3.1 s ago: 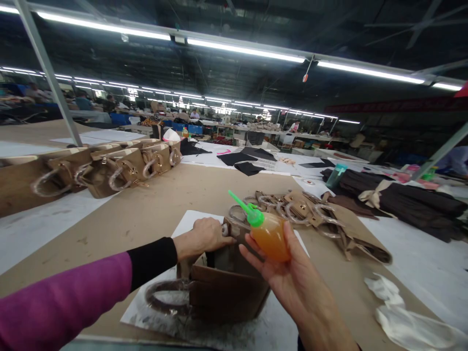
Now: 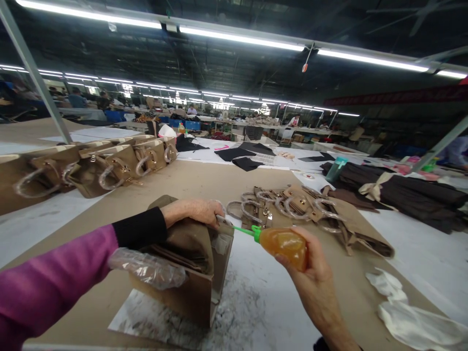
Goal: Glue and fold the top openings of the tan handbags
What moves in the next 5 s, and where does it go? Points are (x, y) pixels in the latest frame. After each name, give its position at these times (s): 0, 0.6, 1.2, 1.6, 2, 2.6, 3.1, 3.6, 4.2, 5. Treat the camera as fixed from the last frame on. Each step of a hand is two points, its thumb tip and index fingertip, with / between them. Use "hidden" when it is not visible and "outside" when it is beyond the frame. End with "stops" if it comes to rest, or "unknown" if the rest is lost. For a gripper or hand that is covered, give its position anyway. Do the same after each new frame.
tan handbag with plastic-wrapped handles: (192, 261) (191, 263) (186, 268) (180, 274) (167, 302) outside (148, 315) (163, 301) (162, 296) (158, 299)
amber glue bottle with green nozzle: (282, 246) (279, 253) (272, 277) (268, 293) (264, 307) (262, 320) (271, 303) (258, 272) (246, 265) (245, 274)
left hand: (216, 230)/(218, 231) (215, 230)/(219, 232) (215, 231)/(217, 232) (212, 235)/(214, 239) (203, 250)/(204, 257) (172, 305)/(192, 306) (180, 245)/(185, 247) (183, 258)/(197, 253) (181, 265)/(191, 260) (180, 262)/(189, 257)
right hand: (279, 251)/(290, 233) (277, 257)/(287, 238) (268, 280)/(276, 259) (263, 297)/(271, 274) (259, 311)/(266, 288) (260, 323)/(265, 299) (273, 296)/(269, 286) (259, 268)/(262, 261) (245, 263)/(253, 252) (245, 271)/(250, 262)

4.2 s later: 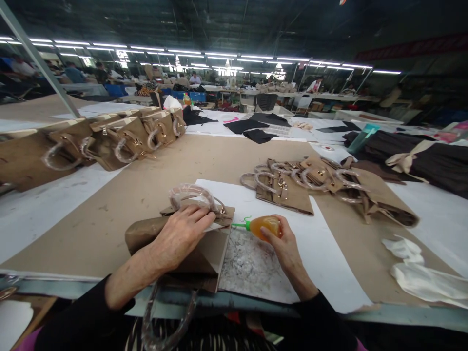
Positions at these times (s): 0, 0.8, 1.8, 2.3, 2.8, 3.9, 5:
amber glue bottle with green nozzle: (264, 228) (263, 235) (259, 269) (258, 270) (261, 275) (258, 283) (390, 216)
left hand: (203, 226)/(212, 222) (203, 223)/(210, 220) (203, 224)/(212, 220) (203, 225)/(212, 219) (205, 225)/(213, 219) (203, 223)/(213, 219) (208, 212)/(216, 208)
right hand: (264, 226)/(270, 217) (263, 232)/(267, 225) (260, 269)/(262, 255) (259, 270)/(263, 254) (262, 271)/(263, 263) (258, 279)/(261, 268) (412, 207)/(388, 198)

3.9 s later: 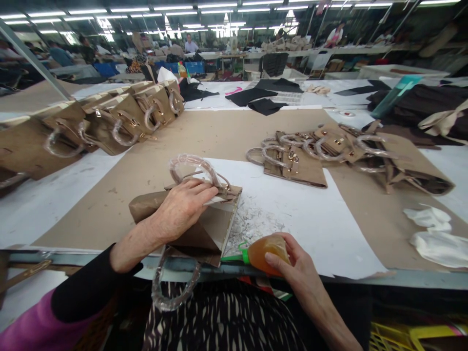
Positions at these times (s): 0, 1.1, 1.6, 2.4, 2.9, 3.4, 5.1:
tan handbag with plastic-wrapped handles: (193, 225) (191, 224) (182, 185) (222, 206) (229, 197) (245, 217) (252, 208)
amber glue bottle with green nozzle: (267, 254) (440, 180) (410, 202) (382, 223) (384, 207) (334, 158) (334, 163)
left hand: (207, 200)/(218, 196) (212, 189)/(220, 184) (207, 147)/(210, 153) (275, 237)/(274, 241) (238, 205)/(235, 209) (210, 188)/(223, 174) (236, 175)/(233, 175)
right hand: (268, 251)/(270, 241) outside/(440, 158) unknown

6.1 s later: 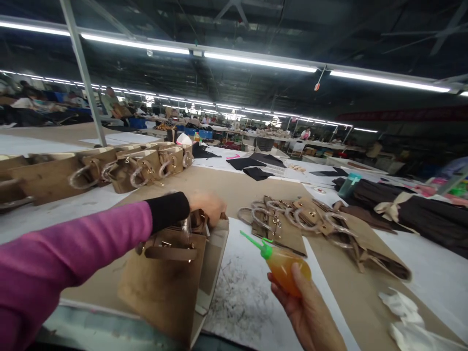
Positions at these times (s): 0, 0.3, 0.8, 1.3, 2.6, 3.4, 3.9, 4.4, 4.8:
tan handbag with plastic-wrapped handles: (179, 278) (181, 286) stops
amber glue bottle with green nozzle: (287, 269) (279, 255) (267, 249) (265, 255) (266, 255) (263, 260) (261, 279) (256, 300) (263, 271)
left hand: (210, 226)/(212, 226) (212, 239)/(215, 237) (212, 242)/(214, 238) stops
right hand: (292, 264)/(283, 258) (278, 257)/(289, 241) (265, 251)/(274, 236) (261, 258)/(269, 243) (263, 257)/(271, 244) (261, 260)/(268, 248) (260, 279)/(266, 264) (254, 300)/(260, 282) (261, 272)/(270, 258)

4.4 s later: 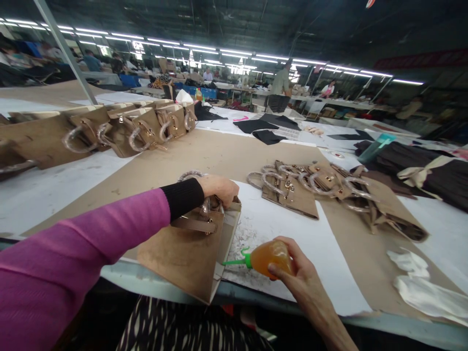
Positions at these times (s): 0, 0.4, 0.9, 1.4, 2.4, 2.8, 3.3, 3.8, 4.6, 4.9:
tan handbag with plastic-wrapped handles: (193, 244) (193, 244) (193, 243) (199, 210) (189, 219) (181, 228) (177, 245) (176, 246) stops
amber glue bottle with green nozzle: (270, 259) (278, 234) (266, 269) (281, 245) (262, 239) (260, 248) (258, 250) (258, 255) (251, 266) (248, 277)
left hand: (223, 204)/(225, 205) (223, 205)/(225, 204) (223, 205)/(227, 204) (225, 177)/(228, 178) (203, 213)/(210, 212) (186, 230)/(202, 222) (180, 242)/(196, 235) (178, 246)/(196, 235) (183, 242)/(192, 239) (186, 241)/(194, 239)
right hand: (269, 260)/(274, 243) (277, 236)/(286, 222) (263, 272)/(268, 252) (284, 239)/(280, 234) (260, 238)/(268, 229) (260, 245)/(264, 238) (258, 246)/(262, 242) (258, 249)/(260, 249) (251, 260)/(252, 257) (248, 269)/(249, 265)

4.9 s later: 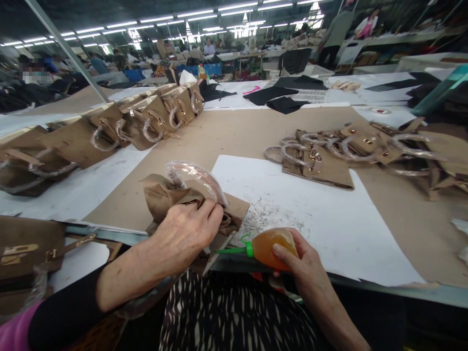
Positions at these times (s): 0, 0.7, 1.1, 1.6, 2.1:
amber glue bottle with green nozzle: (273, 249) (271, 263) (273, 258) (271, 259) (280, 258)
right hand: (273, 242)/(273, 238) (270, 254)/(267, 249) (274, 249)/(269, 246) (271, 250)/(268, 248) (282, 252)/(286, 243)

